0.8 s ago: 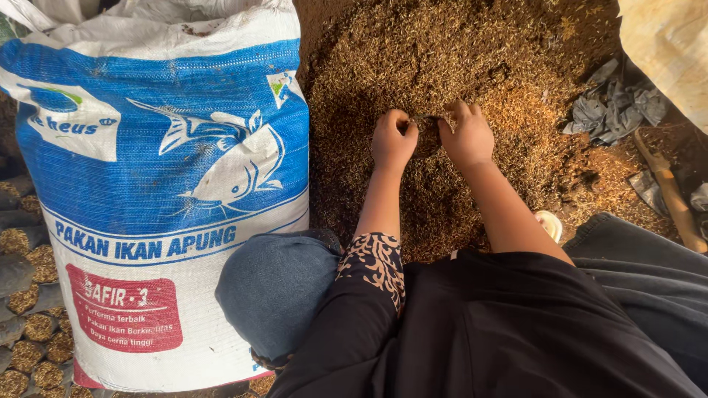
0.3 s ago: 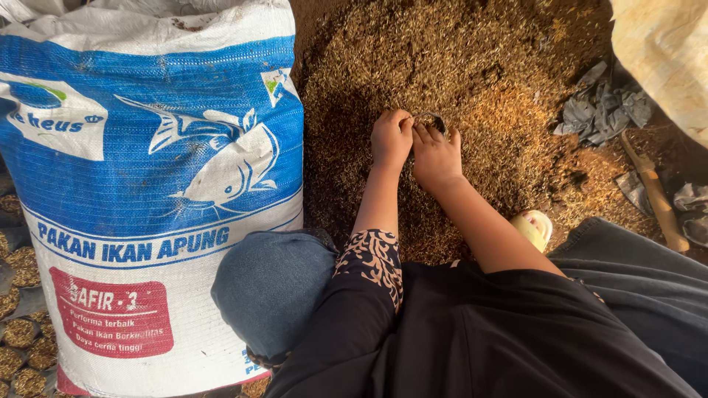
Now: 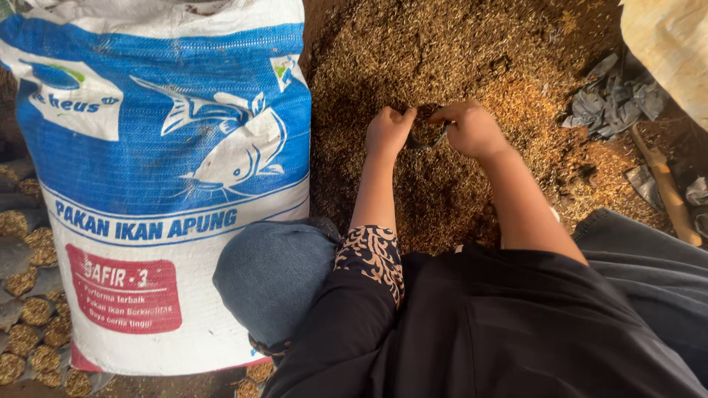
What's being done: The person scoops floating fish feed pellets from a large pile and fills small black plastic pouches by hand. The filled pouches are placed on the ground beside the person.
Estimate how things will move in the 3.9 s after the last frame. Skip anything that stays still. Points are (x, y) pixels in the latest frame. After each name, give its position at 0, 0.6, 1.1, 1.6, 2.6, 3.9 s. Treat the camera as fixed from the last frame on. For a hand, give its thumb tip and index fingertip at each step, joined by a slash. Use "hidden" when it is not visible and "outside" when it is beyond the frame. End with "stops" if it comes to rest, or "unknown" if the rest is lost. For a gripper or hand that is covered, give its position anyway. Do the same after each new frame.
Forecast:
left hand: (419, 107)/(405, 118) (421, 127)/(411, 139) (422, 115)/(404, 116) (419, 122)/(408, 131) (421, 115)/(403, 138) (413, 118)/(408, 123)
right hand: (449, 126)/(428, 119) (444, 141)/(438, 130) (443, 161)/(454, 132) (451, 129)/(445, 113) (471, 127)/(459, 110) (430, 142)/(419, 123)

